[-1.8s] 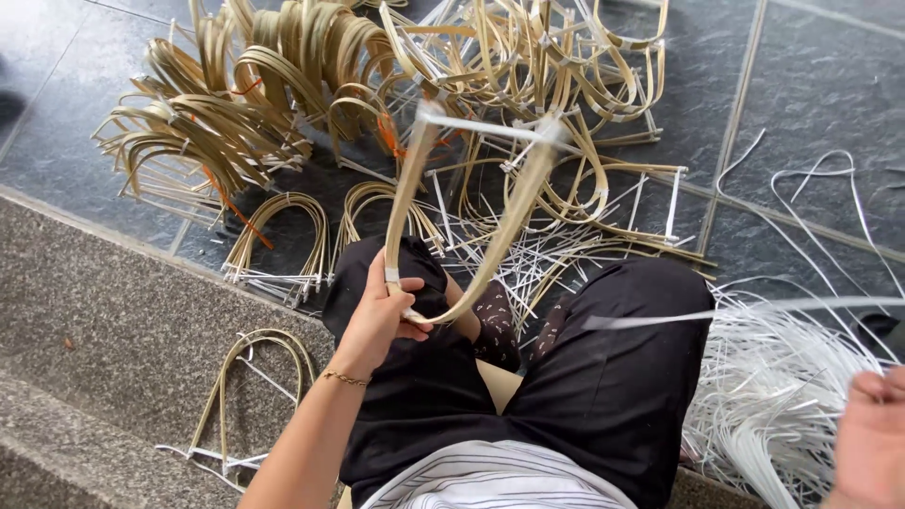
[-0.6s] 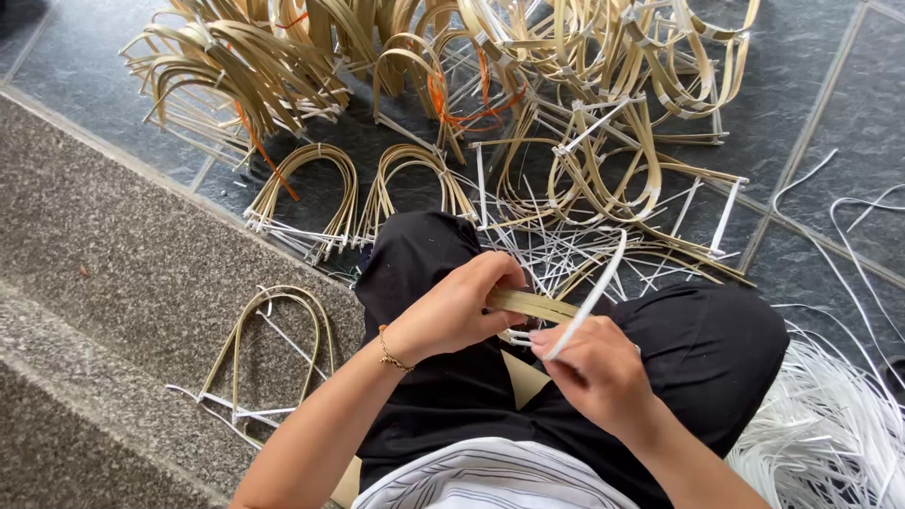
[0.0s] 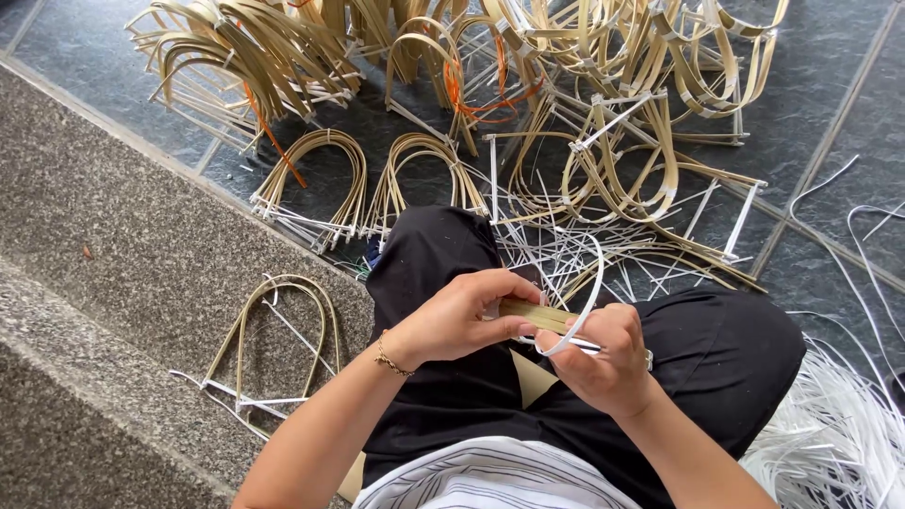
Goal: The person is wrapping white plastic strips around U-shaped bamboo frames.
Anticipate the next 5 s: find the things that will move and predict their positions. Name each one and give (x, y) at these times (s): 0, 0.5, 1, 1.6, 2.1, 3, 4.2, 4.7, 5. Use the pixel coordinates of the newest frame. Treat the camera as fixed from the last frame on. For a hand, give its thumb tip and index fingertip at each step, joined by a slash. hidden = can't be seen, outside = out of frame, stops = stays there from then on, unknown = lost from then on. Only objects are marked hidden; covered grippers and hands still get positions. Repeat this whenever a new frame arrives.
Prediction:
U-shaped bamboo frame with white bindings: (537, 315) (574, 340) (549, 328) (551, 339) (548, 332) (558, 331) (616, 299) (536, 244) (598, 306)
white plastic strip: (588, 294) (585, 228) (546, 327) (608, 362) (541, 329) (543, 324) hidden (637, 268) (591, 281)
left hand: (533, 330)/(540, 300) (540, 348)/(553, 321) (538, 339)/(548, 318) (537, 355)/(548, 336) (529, 345)/(540, 321) (536, 340)/(547, 316) (495, 257)/(510, 260) (505, 302)/(514, 314) (518, 313)/(530, 323)
right hand: (539, 335)/(539, 343) (557, 270)/(561, 273) (558, 346)/(556, 344) (572, 321)/(573, 331) (564, 322)/(570, 325) (568, 312)/(575, 325) (717, 265)/(697, 250) (647, 321)/(631, 316) (561, 299)/(559, 284)

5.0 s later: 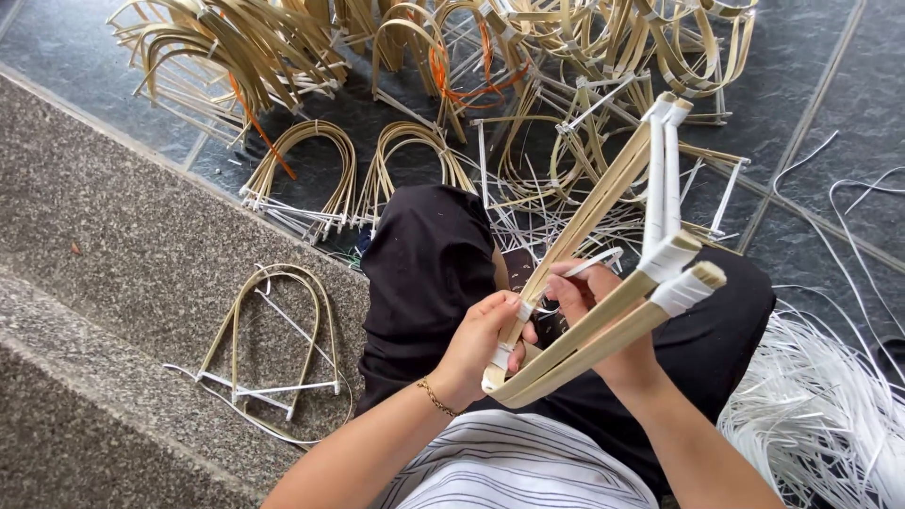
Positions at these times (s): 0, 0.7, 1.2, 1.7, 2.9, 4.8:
U-shaped bamboo frame with white bindings: (594, 290) (601, 274) (590, 267) (596, 266) (604, 271) (460, 232)
white plastic strip: (587, 264) (562, 271) (566, 270) (558, 293) (562, 297) (620, 395)
left hand: (515, 299)/(527, 308) (518, 296)/(527, 308) (521, 295)/(529, 306) (525, 299)/(535, 311) (527, 295)/(535, 306) (535, 274)/(528, 271)
right hand: (557, 283)/(554, 268) (531, 302)/(535, 288) (532, 311)/(532, 293) (534, 314)/(536, 298) (533, 330)/(539, 309) (651, 472)/(677, 427)

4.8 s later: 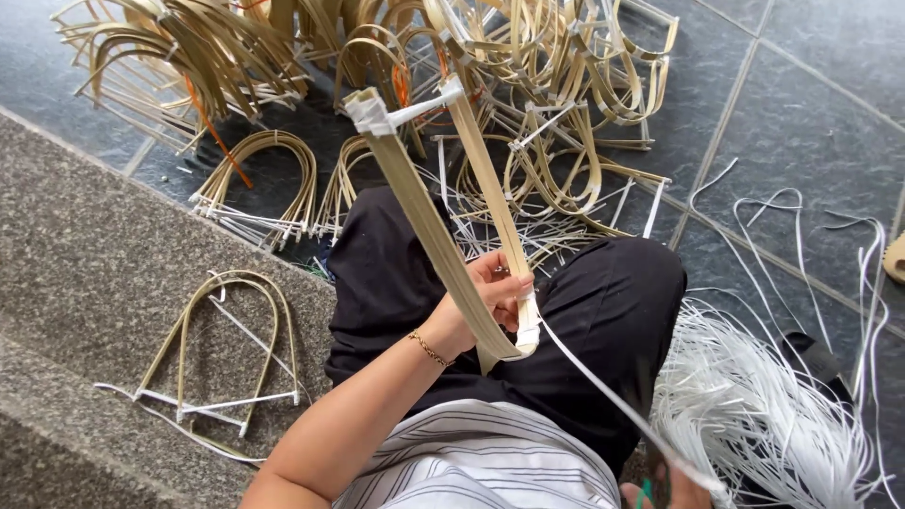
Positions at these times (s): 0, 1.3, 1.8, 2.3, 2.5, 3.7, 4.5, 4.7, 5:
pair of U-shaped bamboo frames with white crossbars: (223, 351) (223, 351) (281, 336) (476, 225) (570, 293) (580, 292) (584, 283) stops
left hand: (530, 276)/(522, 275) (250, 258)/(258, 252) (243, 325)/(227, 323) (388, 247)/(384, 250) (499, 282)/(486, 247) (491, 289)/(492, 256) (488, 283)/(489, 251) (483, 278)/(488, 247) (481, 277)/(486, 247)

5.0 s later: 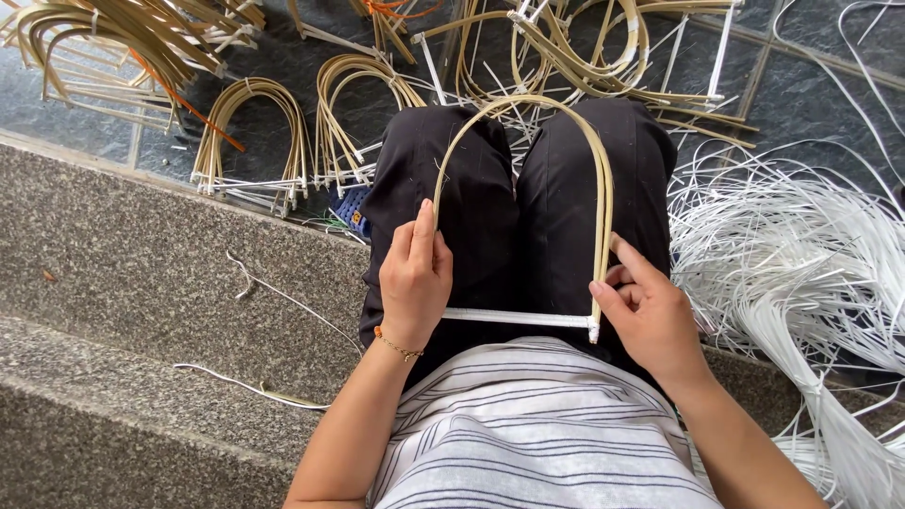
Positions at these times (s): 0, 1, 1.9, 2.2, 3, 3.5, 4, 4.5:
pair of U-shaped bamboo frames with white crossbars: (520, 212) (549, 181) (551, 224) (544, 227) (538, 231) (506, 219) (472, 223) (498, 226)
left hand: (436, 233)/(426, 199) (440, 226)/(445, 203) (463, 237)/(465, 213) (514, 243)/(504, 200) (499, 232)/(510, 203) (433, 209)/(431, 192) (396, 210)/(390, 188) (431, 226)/(434, 193)
right hand: (595, 286)/(605, 238) (621, 276)/(618, 241) (608, 254)/(623, 229) (578, 242)/(615, 208) (589, 251)/(609, 222) (750, 372)/(752, 372) (741, 363)/(755, 366) (742, 350)/(744, 349)

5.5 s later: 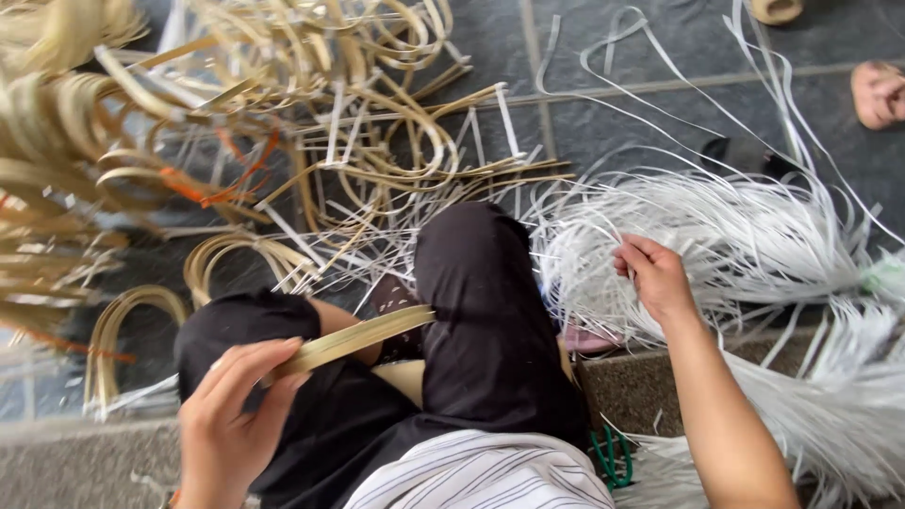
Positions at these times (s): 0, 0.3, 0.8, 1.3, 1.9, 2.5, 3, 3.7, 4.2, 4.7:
pair of U-shaped bamboo frames with white crossbars: (353, 339) (343, 346) (357, 340) (362, 332) (359, 344) (365, 346) (380, 352) (370, 355) (379, 354) (378, 370)
white plastic strip: (608, 226) (508, 159) (464, 203) (472, 154) (474, 372) (407, 302) (376, 279) (436, 414) (408, 276) (424, 149)
left hand: (299, 369)/(288, 343) (318, 371)/(307, 344) (328, 367)/(319, 338) (340, 347)/(331, 324) (355, 363)/(335, 328) (359, 363)/(351, 333) (374, 373)/(371, 344) (374, 371)/(372, 342) (380, 378)/(350, 334) (369, 392)/(367, 365)
right hand: (629, 247)/(621, 237) (546, 214)/(544, 208) (583, 109)/(589, 104) unknown

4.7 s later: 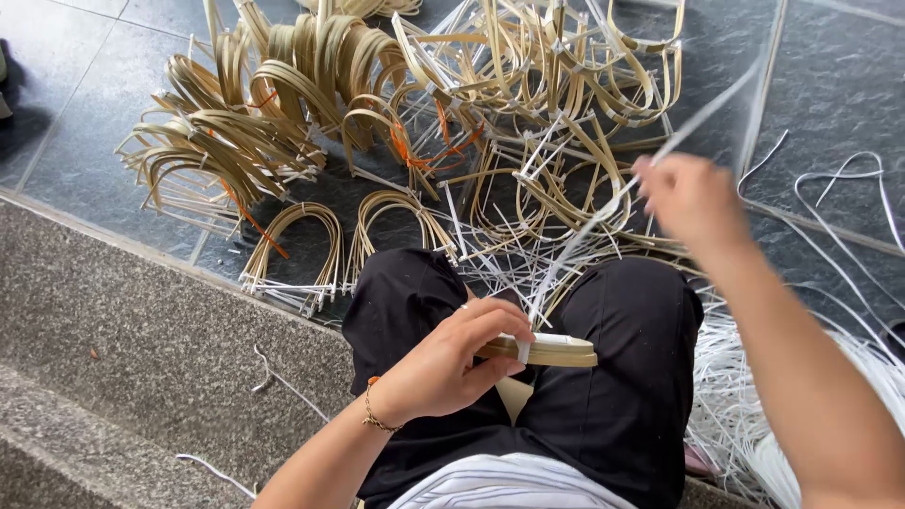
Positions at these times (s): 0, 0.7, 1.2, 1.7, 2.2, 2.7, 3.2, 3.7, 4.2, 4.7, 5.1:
white plastic strip: (636, 177) (611, 317) (612, 193) (625, 404) (618, 172) (564, 404) (610, 211) (554, 405) (518, 196) (540, 334) (528, 405)
left hand: (516, 365)/(528, 341) (533, 375)/(536, 338) (524, 358)/(536, 334) (530, 362)/(536, 339) (521, 364)/(533, 336) (525, 354)/(530, 330) (531, 364)/(544, 336) (536, 360)/(543, 336) (523, 364)/(526, 326) (517, 355)/(525, 329) (518, 353)/(536, 334)
right hand: (627, 179)/(633, 185) (540, 304)/(546, 313) (624, 247)/(625, 263) (554, 349)/(555, 339) (636, 194)/(640, 194) (544, 377)/(543, 369) (609, 202)/(610, 212) (548, 403)/(542, 398) (493, 292)/(505, 309) (528, 306)/(530, 305) (515, 394)/(516, 386)

